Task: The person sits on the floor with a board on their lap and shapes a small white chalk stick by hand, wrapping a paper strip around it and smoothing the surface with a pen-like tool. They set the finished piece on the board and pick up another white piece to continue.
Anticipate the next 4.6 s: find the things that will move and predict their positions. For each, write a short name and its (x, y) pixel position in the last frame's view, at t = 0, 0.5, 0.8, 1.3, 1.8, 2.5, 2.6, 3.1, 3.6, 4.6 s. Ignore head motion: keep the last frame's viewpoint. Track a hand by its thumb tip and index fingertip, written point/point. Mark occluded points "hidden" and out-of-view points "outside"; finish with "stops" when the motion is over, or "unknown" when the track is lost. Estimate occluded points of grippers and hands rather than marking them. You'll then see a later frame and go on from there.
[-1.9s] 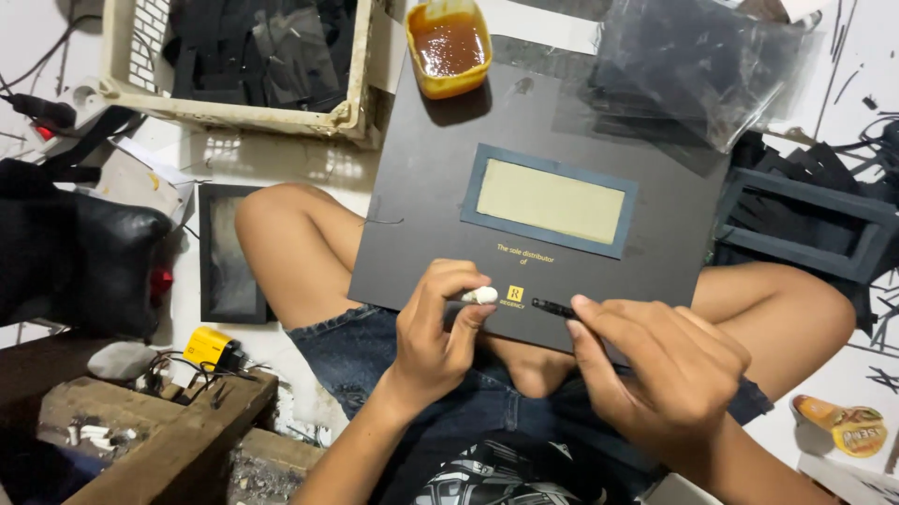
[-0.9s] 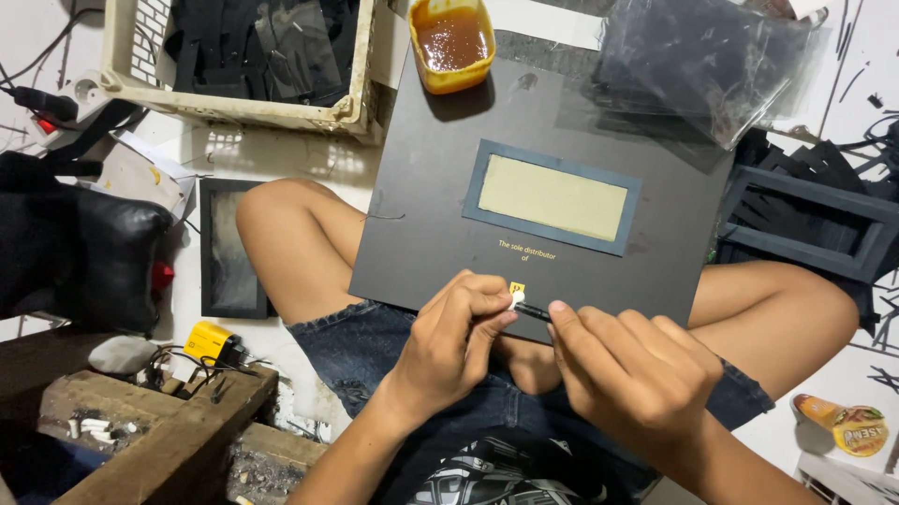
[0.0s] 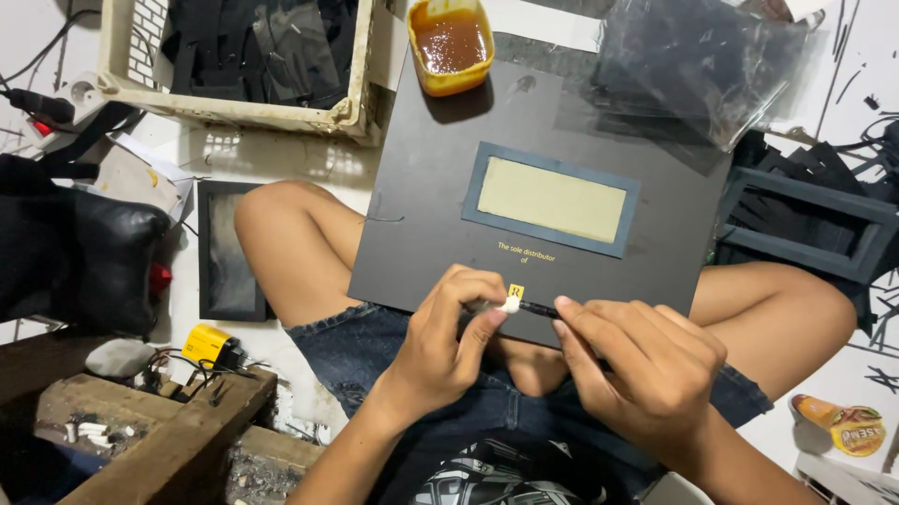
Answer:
small white chalk-like stick: (508, 304) (515, 318) (516, 324) (505, 312) (513, 320) (504, 327) (508, 329) (505, 316) (506, 323) (489, 303)
black pen-like tool: (544, 310) (539, 323) (536, 327) (565, 308) (549, 320) (546, 322) (575, 303) (547, 322) (544, 327) (533, 310)
left hand: (502, 313)/(497, 296) (505, 323)/(505, 310) (507, 328)/(505, 322) (505, 319)/(517, 294) (512, 324)/(522, 308) (508, 328)/(520, 324) (510, 331)/(520, 325) (509, 322)/(517, 307) (511, 324)/(520, 316) (501, 311)/(501, 290)
right hand: (568, 321)/(565, 307) (571, 329)/(564, 314) (573, 328)/(557, 318) (597, 317)/(591, 302) (578, 328)/(571, 311) (583, 332)/(568, 311) (598, 324)/(587, 305) (573, 331)/(572, 321) (578, 332)/(566, 316) (560, 319)/(556, 309)

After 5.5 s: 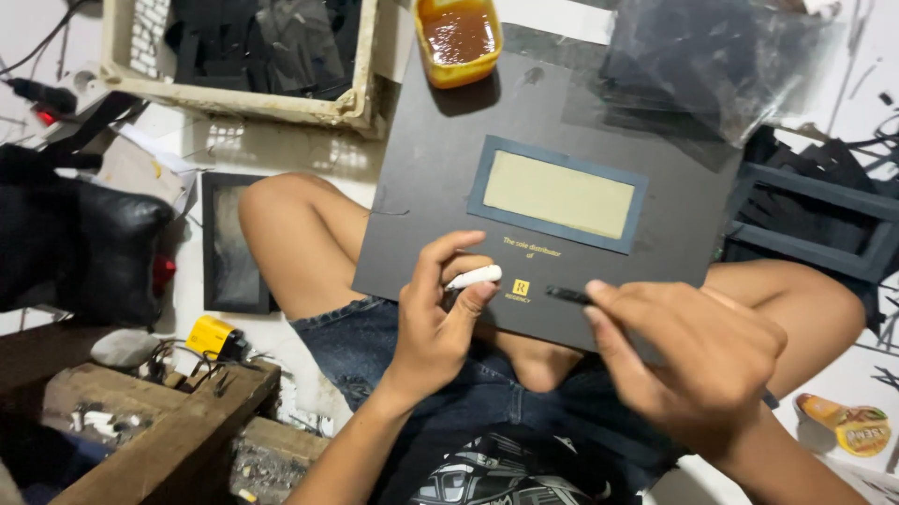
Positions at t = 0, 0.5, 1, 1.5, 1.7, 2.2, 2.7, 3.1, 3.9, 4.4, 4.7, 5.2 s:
small white chalk-like stick: (475, 276) (499, 286) (511, 301) (521, 302) (525, 302) (498, 300) (513, 298) (503, 288) (530, 289) (529, 298) (530, 303) (516, 283)
black pen-like tool: (573, 296) (543, 298) (556, 306) (547, 312) (544, 309) (547, 302) (534, 303) (646, 263) (665, 291) (647, 322) (621, 334) (673, 304)
left hand: (494, 288)/(482, 245) (508, 297)/(510, 273) (518, 312)/(508, 290) (513, 314)/(518, 296) (508, 316)/(518, 301) (513, 311)/(503, 290) (507, 307)/(505, 296) (515, 305)/(511, 276) (522, 289)/(539, 290) (523, 299)/(535, 303) (521, 301)/(532, 308) (510, 285)/(520, 284)
right hand: (594, 311)/(594, 293) (565, 312)/(565, 296) (576, 321)/(579, 303) (577, 317)/(574, 306) (583, 321)/(566, 297) (575, 311)/(576, 299) (575, 308)/(560, 291) (636, 285)/(597, 285) (663, 291)/(649, 281) (620, 315)/(621, 305) (578, 333)/(590, 323) (669, 301)/(654, 289)

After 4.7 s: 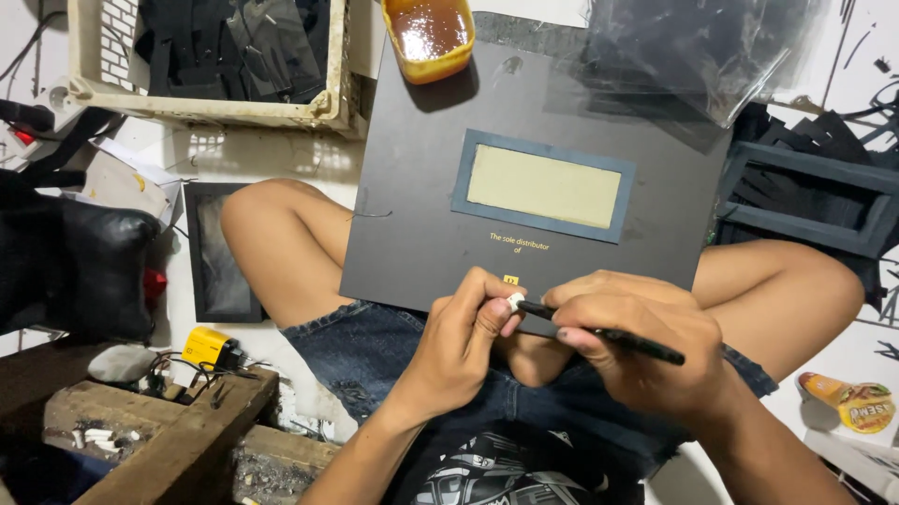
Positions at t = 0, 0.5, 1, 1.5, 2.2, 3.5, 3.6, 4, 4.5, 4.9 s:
small white chalk-like stick: (514, 302) (498, 282) (503, 290) (538, 306) (493, 282) (489, 291) stops
black pen-like tool: (601, 331) (655, 298) (624, 302) (594, 347) (535, 288) (516, 306) (524, 310) (521, 299) (512, 302) (533, 301)
left hand: (505, 300)/(516, 306) (492, 285)/(503, 283) (496, 292)/(510, 291) (527, 304)/(539, 310) (487, 287)/(497, 280) (482, 292)/(490, 292) (475, 291)/(482, 289) (474, 293)/(487, 293) (477, 292)/(487, 291) (489, 302)/(487, 286)
right hand: (558, 332)/(569, 321) (650, 295)/(636, 284) (595, 303)/(592, 290) (564, 332)/(569, 326) (552, 299)/(542, 285) (564, 300)/(540, 285) (563, 303)/(547, 290) (541, 306)/(536, 289) (549, 306)/(527, 278) (560, 308)/(554, 291)

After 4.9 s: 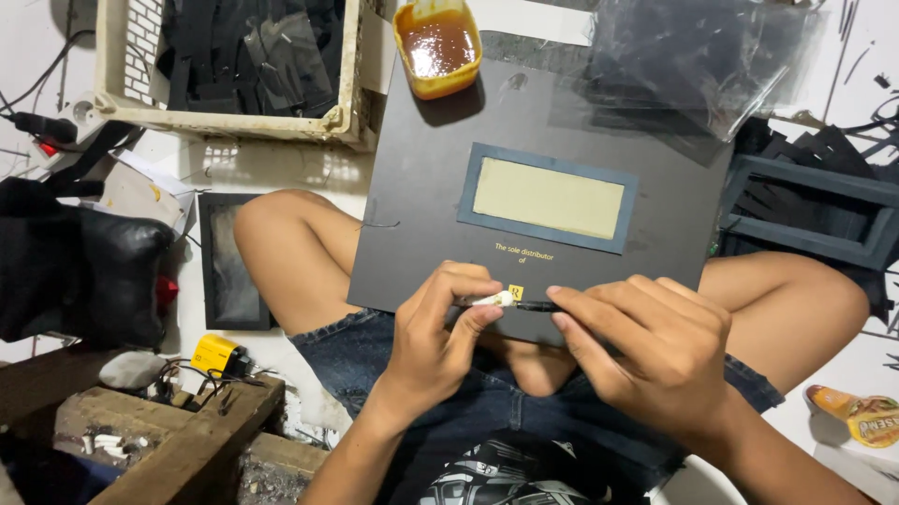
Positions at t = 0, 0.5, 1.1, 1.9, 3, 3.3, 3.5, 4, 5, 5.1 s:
small white chalk-like stick: (494, 299) (505, 303) (472, 291) (492, 297) (504, 302) (498, 295) (485, 288) (494, 299) (498, 305) (483, 298)
black pen-like tool: (541, 306) (530, 307) (524, 304) (530, 301) (518, 306) (512, 301) (536, 298) (526, 305) (519, 307) (539, 300)
left hand: (498, 307)/(496, 291) (499, 311)/(494, 304) (481, 302)/(471, 285) (494, 302)/(500, 281) (492, 311)/(503, 297) (489, 304)/(494, 293) (478, 298)/(478, 284) (489, 307)/(493, 296) (488, 309)/(494, 302) (479, 307)/(479, 297)
right hand: (568, 313)/(562, 296) (561, 311)/(549, 292) (556, 309)/(549, 294) (555, 306)/(549, 291) (537, 306)/(542, 287) (528, 317)/(533, 289) (556, 306)/(553, 290) (550, 308)/(545, 295) (551, 316)/(536, 288) (564, 310)/(554, 292)

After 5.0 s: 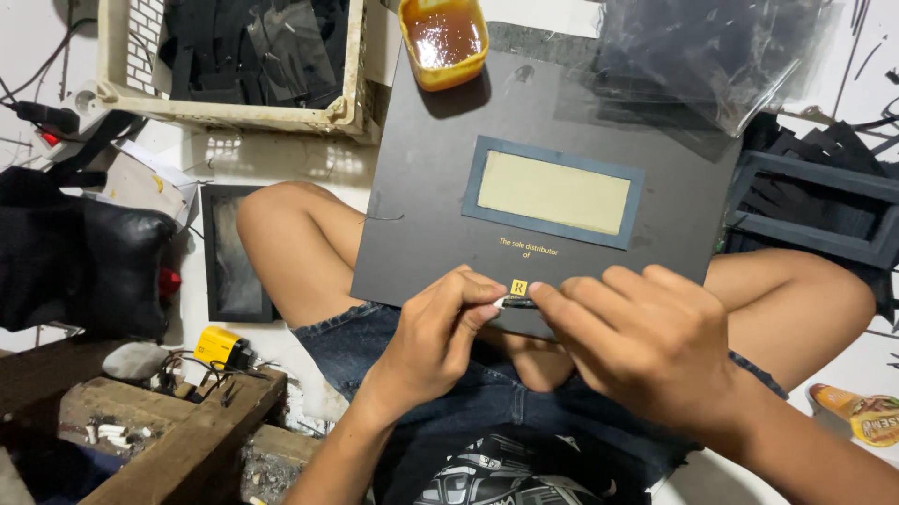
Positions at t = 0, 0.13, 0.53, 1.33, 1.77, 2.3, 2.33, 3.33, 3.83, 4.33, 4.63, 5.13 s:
small white chalk-like stick: (500, 302) (485, 295) (497, 301) (487, 284) (481, 270) (489, 271) (488, 273) (514, 305) (516, 294) (514, 296) (517, 284) (500, 277)
black pen-like tool: (521, 303) (541, 296) (533, 304) (587, 248) (571, 251) (546, 287) (545, 287) (551, 319) (555, 331) (582, 316) (574, 314) (562, 337)
left hand: (491, 306)/(496, 299) (481, 303)/(481, 293) (497, 311)/(485, 299) (485, 288)/(492, 250) (473, 269)/(489, 243) (480, 270)/(500, 248) (480, 271)/(501, 253) (514, 305)/(513, 292) (519, 301)/(517, 285) (509, 297)/(509, 282) (518, 301)/(507, 280) (499, 284)/(499, 270)
right hand: (554, 313)/(539, 285) (567, 306)/(557, 289) (558, 310)/(553, 296) (592, 264)/(582, 237) (578, 272)/(566, 248) (504, 288)/(504, 261) (502, 288)/(503, 263) (526, 306)/(525, 301) (528, 309)/(535, 312) (570, 324)/(542, 277) (529, 295)/(533, 278) (531, 320)/(534, 322)

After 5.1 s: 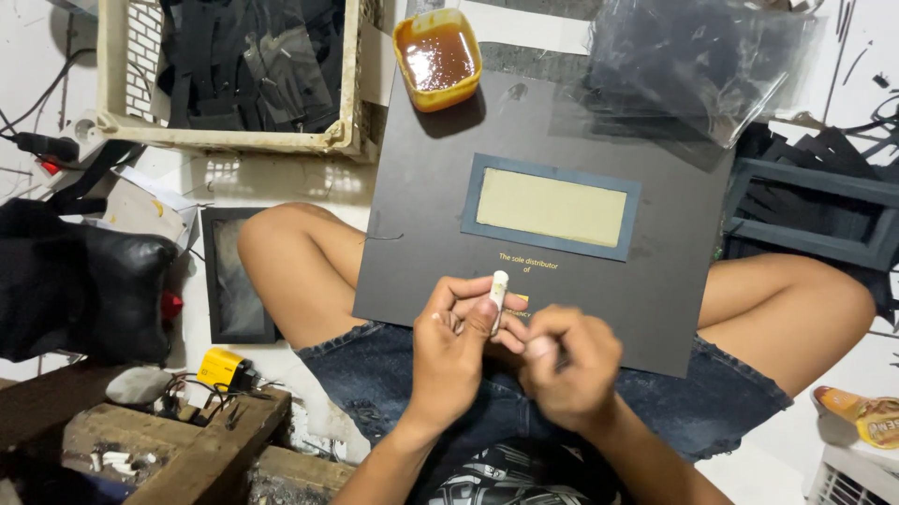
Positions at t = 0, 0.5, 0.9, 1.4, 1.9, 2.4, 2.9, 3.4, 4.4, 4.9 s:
small white chalk-like stick: (497, 296) (497, 298) (485, 294) (489, 308) (503, 321) (514, 325) (514, 314) (487, 298) (452, 294) (479, 324)
black pen-like tool: (560, 356) (565, 295) (547, 331) (596, 321) (545, 321) (559, 320) (560, 321) (587, 304) (550, 346) (535, 349)
left hand: (496, 304)/(497, 289) (488, 303)/(492, 286) (475, 298)/(484, 280) (483, 310)/(500, 290) (491, 320)/(504, 291) (510, 332)/(510, 288) (510, 328)/(505, 273) (498, 320)/(489, 294) (494, 297)/(502, 299) (513, 327)/(523, 343)
right hand: (528, 339)/(532, 341) (550, 307)/(531, 309) (522, 331)/(516, 324) (557, 321)/(556, 337) (516, 325)/(505, 309) (523, 324)/(517, 315) (522, 326)/(519, 309) (570, 321)/(559, 325) (545, 367)/(552, 376) (527, 368)/(538, 381)

